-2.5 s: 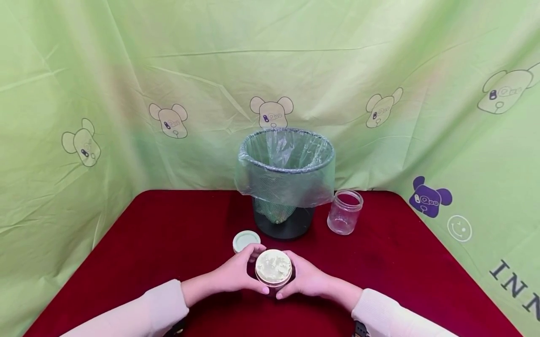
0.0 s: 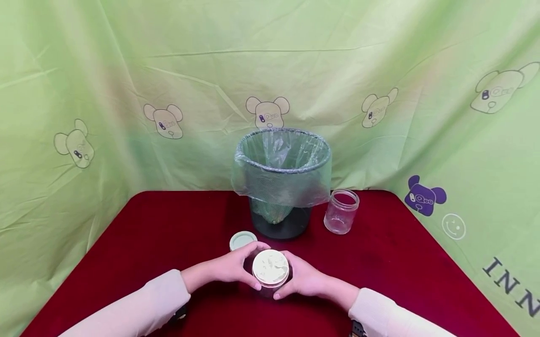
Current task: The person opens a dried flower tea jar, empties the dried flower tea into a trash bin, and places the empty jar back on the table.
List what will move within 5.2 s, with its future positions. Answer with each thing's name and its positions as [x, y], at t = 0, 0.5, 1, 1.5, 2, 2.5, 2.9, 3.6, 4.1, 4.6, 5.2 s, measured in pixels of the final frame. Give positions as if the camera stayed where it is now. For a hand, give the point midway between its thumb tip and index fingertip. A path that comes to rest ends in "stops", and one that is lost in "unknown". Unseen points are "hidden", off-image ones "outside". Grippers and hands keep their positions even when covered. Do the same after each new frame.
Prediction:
gold metal jar lid: [270, 267] [271, 267] [271, 267] [270, 266] [271, 267] [270, 266] [271, 265] [269, 259] [254, 241] [236, 224] [229, 218]
left hand: [272, 270] [272, 273] [273, 276] [270, 273] [271, 268] [274, 273] [274, 273] [273, 264] [257, 246] [239, 228] [233, 221]

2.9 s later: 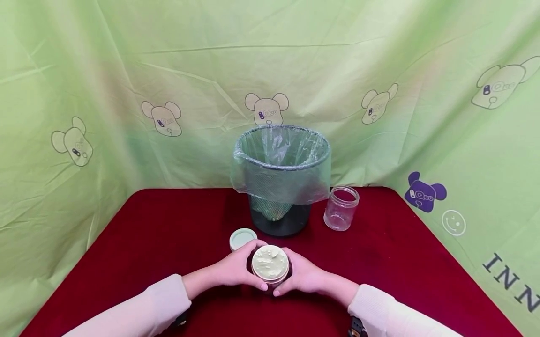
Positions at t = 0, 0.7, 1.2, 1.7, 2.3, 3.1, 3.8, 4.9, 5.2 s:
gold metal jar lid: [270, 262] [268, 256] [253, 238] [236, 221] [229, 215] [229, 213] [230, 216] stops
left hand: [274, 270] [272, 262] [257, 243] [238, 225] [232, 219] [232, 217] [232, 221] [231, 223] [230, 211]

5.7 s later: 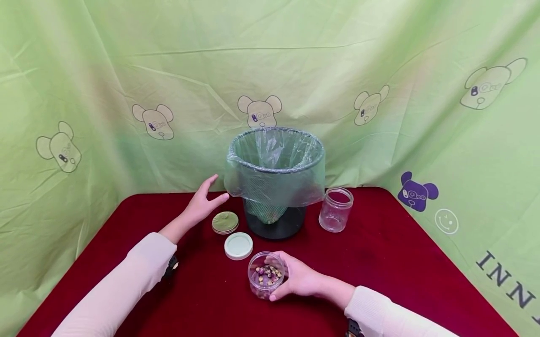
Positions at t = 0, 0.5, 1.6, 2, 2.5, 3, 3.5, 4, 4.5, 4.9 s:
short clear plastic tea jar: [267, 274] [267, 275] [267, 275] [267, 274] [272, 271] [284, 254] [300, 236] [326, 197] [349, 152] [343, 127]
dried flower tea buds: [267, 276] [267, 276] [267, 276] [267, 276] [272, 272] [284, 257] [299, 241] [324, 203] [345, 163] [338, 139]
left hand: [226, 185] [224, 153] [244, 146] stops
right hand: [273, 280] [273, 280] [272, 281] [272, 280] [278, 276] [290, 258] [306, 239] [332, 201] [353, 155] [347, 129]

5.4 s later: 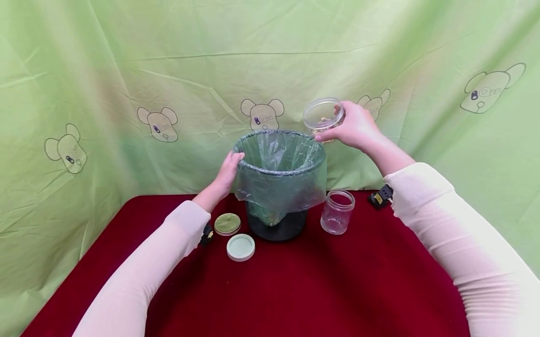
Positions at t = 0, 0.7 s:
short clear plastic tea jar: [325, 120] [309, 123]
dried flower tea buds: [324, 129] [310, 131]
right hand: [331, 124] [318, 127]

